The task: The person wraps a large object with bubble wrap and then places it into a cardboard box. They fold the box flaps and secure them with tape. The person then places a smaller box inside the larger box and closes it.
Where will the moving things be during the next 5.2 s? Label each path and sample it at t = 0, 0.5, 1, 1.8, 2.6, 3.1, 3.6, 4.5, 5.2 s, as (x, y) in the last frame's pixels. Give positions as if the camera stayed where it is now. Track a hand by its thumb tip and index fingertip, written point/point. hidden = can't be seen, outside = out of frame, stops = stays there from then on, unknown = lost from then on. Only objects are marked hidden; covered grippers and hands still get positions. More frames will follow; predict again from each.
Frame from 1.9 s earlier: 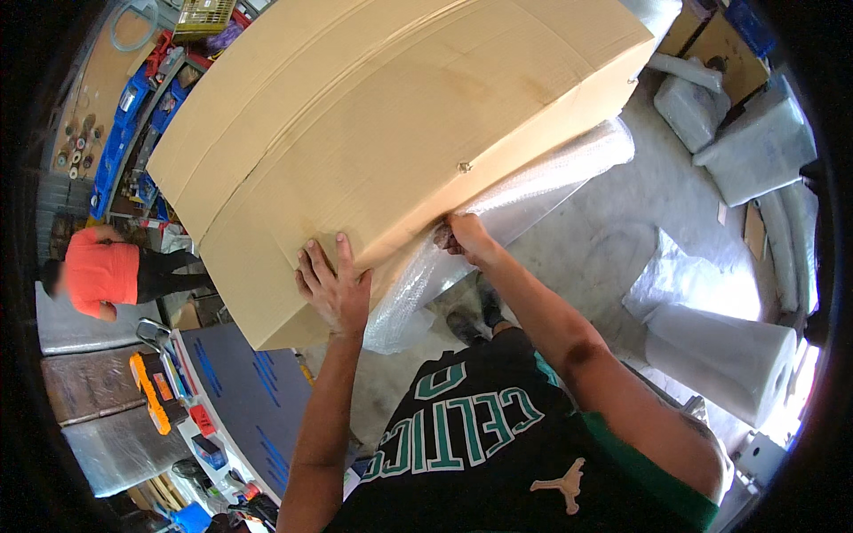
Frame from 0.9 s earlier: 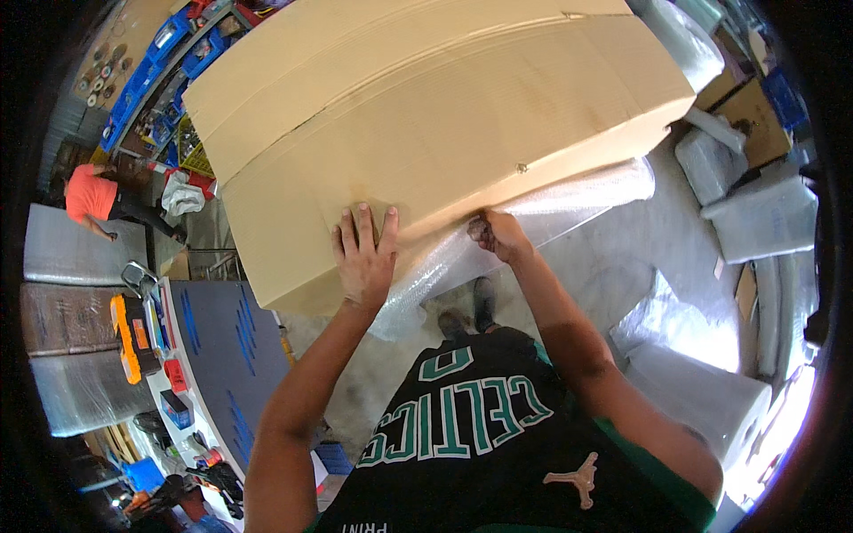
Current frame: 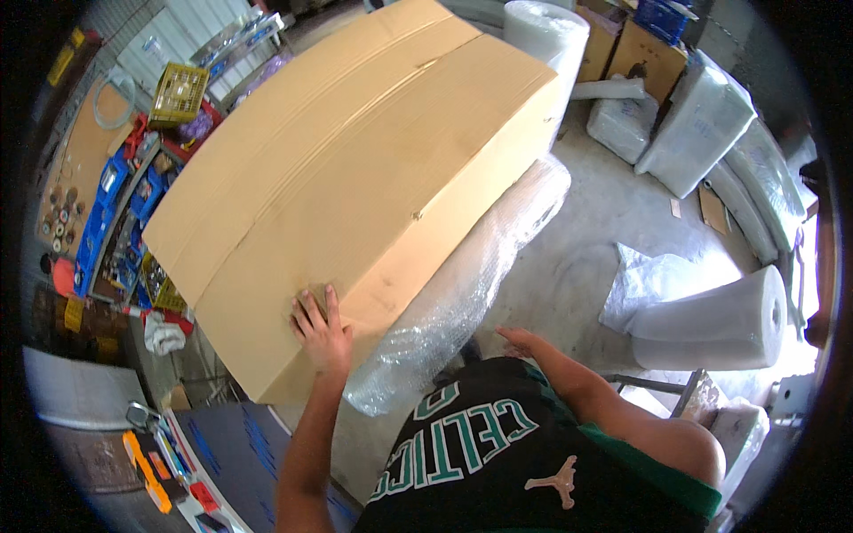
large folded cardboard sheet: (349, 187) (363, 160) (440, 56) stops
left hand: (348, 328)/(327, 285) (357, 320)/(319, 284) (573, 190)/(558, 200) (588, 53)/(585, 59) (536, 29)/(526, 30) (520, 21)/(509, 27) (512, 24)/(506, 28) (511, 29)/(505, 32) outside
right hand: (495, 326)/(500, 333) (555, 350)/(556, 349) (613, 303)/(612, 314) (670, 215)/(668, 219) (616, 80)/(615, 85) outside (630, 14)/(630, 18) (623, 7)/(618, 5) outside

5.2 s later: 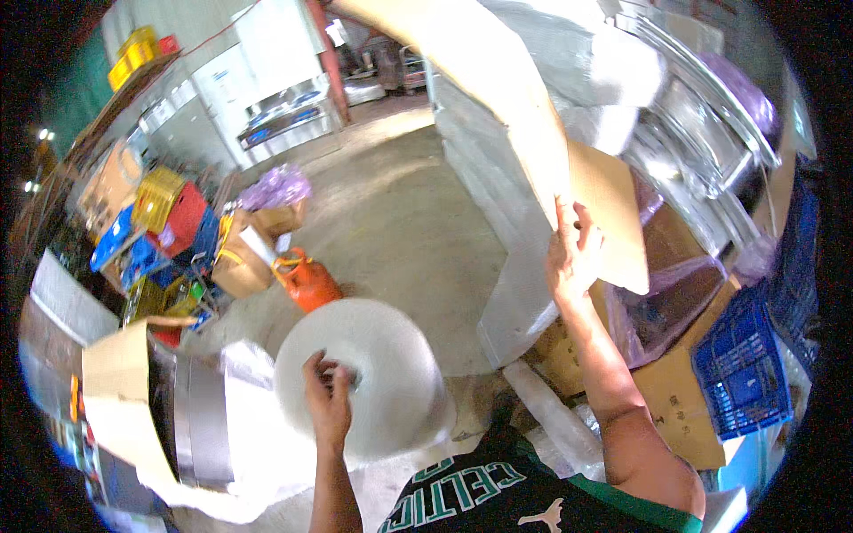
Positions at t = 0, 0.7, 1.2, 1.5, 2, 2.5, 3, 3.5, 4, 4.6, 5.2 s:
torn cardboard piece: (533, 127) (241, 228) (214, 393) (211, 407) (194, 434) (204, 427) (190, 419) (171, 409) (177, 413) (169, 406) (171, 403)
left hand: (341, 372)/(323, 354) (264, 442)/(259, 442) (246, 511)/(258, 501) (240, 504)/(244, 504) (207, 489)/(219, 481) (196, 477)/(207, 469) (185, 467)/(187, 466) (191, 472)/(180, 470) (213, 475)/(187, 467) (197, 468)/(185, 456) (185, 440)/(176, 427)
right hand: (564, 229)/(564, 200) (339, 181)/(338, 164) (261, 328)/(260, 328) (269, 376)/(267, 367) (231, 364)/(234, 354) (240, 327)/(245, 323) (207, 324)/(212, 323) (190, 329)/(193, 327) (184, 361)/(186, 356) (194, 362)/(201, 349) (183, 366)/(191, 354)

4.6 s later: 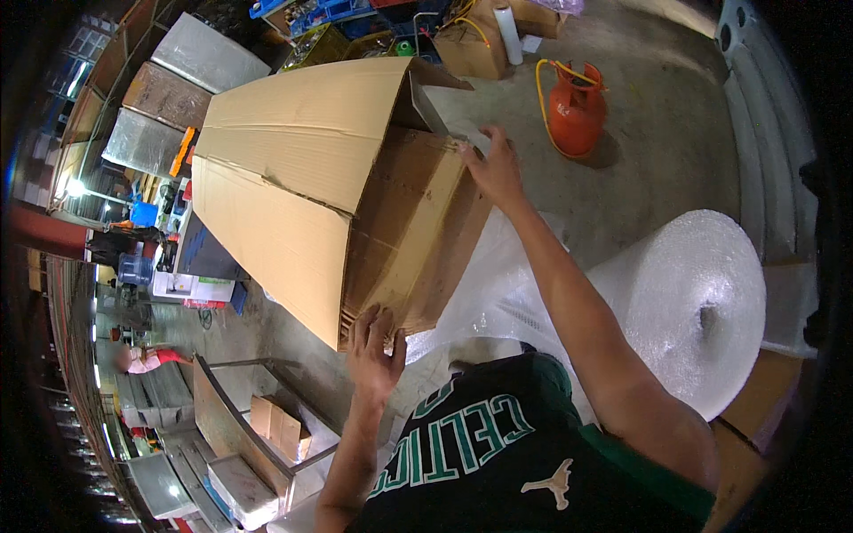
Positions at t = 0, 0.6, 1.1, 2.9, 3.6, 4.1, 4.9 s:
large folded cardboard sheet: (287, 180) (287, 180) (287, 180) (287, 180) (287, 180) (326, 184) (335, 176)
torn cardboard piece: (416, 229) (401, 219) (435, 240) (403, 226) (415, 216) (428, 237) (447, 233)
left hand: (403, 333)/(387, 309) (386, 269)/(378, 244) (405, 267)/(365, 237) (401, 263)/(363, 222) (416, 251)/(368, 221) (336, 326)/(359, 318) (348, 308)/(367, 305)
right hand: (464, 150)/(481, 133) (426, 145)/(446, 131) (466, 148)/(472, 143) (420, 254)/(445, 250) (408, 241)/(427, 226) (421, 230)/(445, 220) (436, 215)/(445, 214)

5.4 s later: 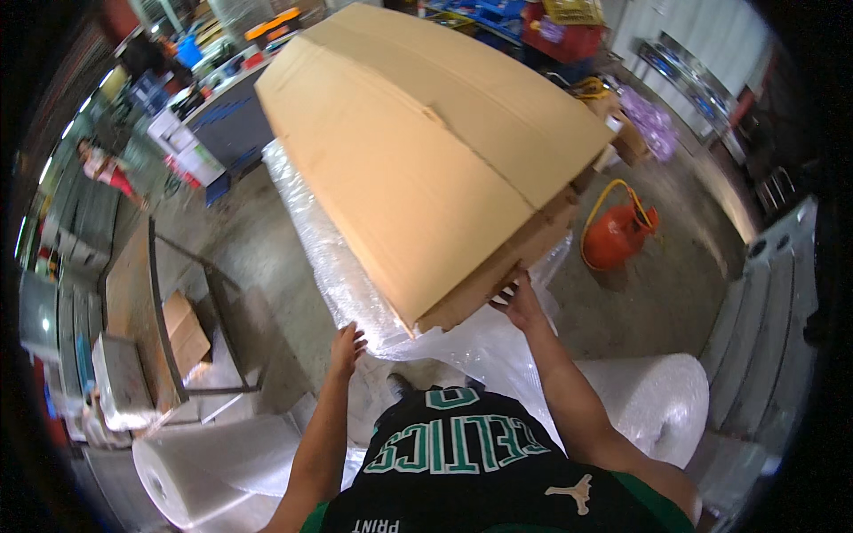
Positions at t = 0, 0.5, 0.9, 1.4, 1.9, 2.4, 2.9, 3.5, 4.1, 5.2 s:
torn cardboard piece: (504, 266) (509, 273) (538, 256) hidden hidden hidden hidden hidden hidden hidden
small flattened box with shipping label: (185, 333) (185, 333) (185, 333) (185, 333) (185, 333) (185, 333) (182, 329) (151, 222) (190, 170) (258, 55)
left hand: (352, 322)/(356, 324) (357, 392)/(353, 395) (368, 415)/(368, 421) (276, 407)/(281, 413) (242, 384)/(239, 386) (222, 344)/(220, 345) (222, 355)/(216, 356) (182, 255)/(183, 257) (172, 210)/(171, 197) (289, 52)/(295, 52)
right hand: (520, 264)/(513, 265) (544, 284)/(535, 286) (525, 304)/(526, 309) (410, 368)/(420, 370) (323, 321)/(332, 329) (281, 322)/(294, 301) (260, 331)/(275, 312) (241, 283)/(252, 280) (224, 145)/(227, 146) (250, 90)/(257, 83)

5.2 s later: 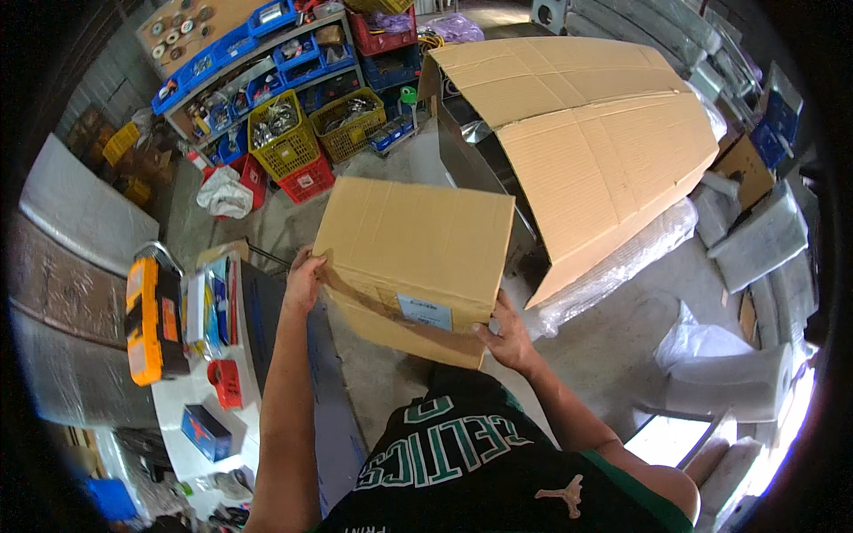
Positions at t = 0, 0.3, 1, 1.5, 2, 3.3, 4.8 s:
small flattened box with shipping label: (413, 266) (419, 188) (427, 147) (440, 131) (457, 140) (449, 131) (454, 138)
left hand: (320, 255)/(322, 246) (335, 183)/(336, 172) (395, 139)/(405, 135) (455, 112)/(458, 101) (458, 148)/(472, 129) (462, 132)/(457, 133) (443, 172)/(480, 142)
right hand: (477, 325)/(475, 298) (458, 288)/(456, 271) (460, 261)/(461, 264) (517, 252)/(524, 256) (523, 241)/(543, 249) (469, 227)/(492, 200) (464, 206)/(506, 184)

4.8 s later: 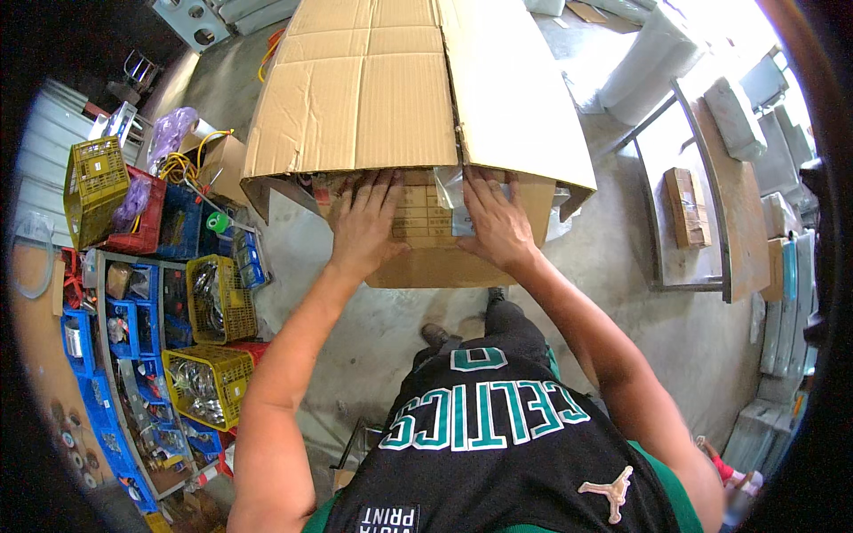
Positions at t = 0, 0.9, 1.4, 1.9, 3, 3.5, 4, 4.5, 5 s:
large folded cardboard sheet: (426, 87) (426, 87) (426, 87) (426, 87) (426, 87) (426, 87) (426, 87) (424, 52) (418, 63)
small flattened box with shipping label: (433, 227) (433, 240) (436, 217) (435, 204) (442, 187) (430, 209) (447, 208) (460, 206) (451, 211)
left hand: (403, 247)/(396, 182) (407, 247)/(403, 196) (408, 218)/(408, 192) (385, 198)/(388, 180) (440, 223)/(422, 209) (426, 246)/(411, 238) (411, 211)/(399, 179) (418, 209)/(402, 175) (408, 216)/(396, 182)
right hand: (463, 243)/(467, 183) (468, 242)/(470, 196) (485, 214)/(483, 201) (486, 209)/(492, 161) (492, 197)/(483, 148) (476, 210)/(481, 186) (482, 214)/(477, 194) (548, 149)/(539, 153) (542, 155)/(532, 155)

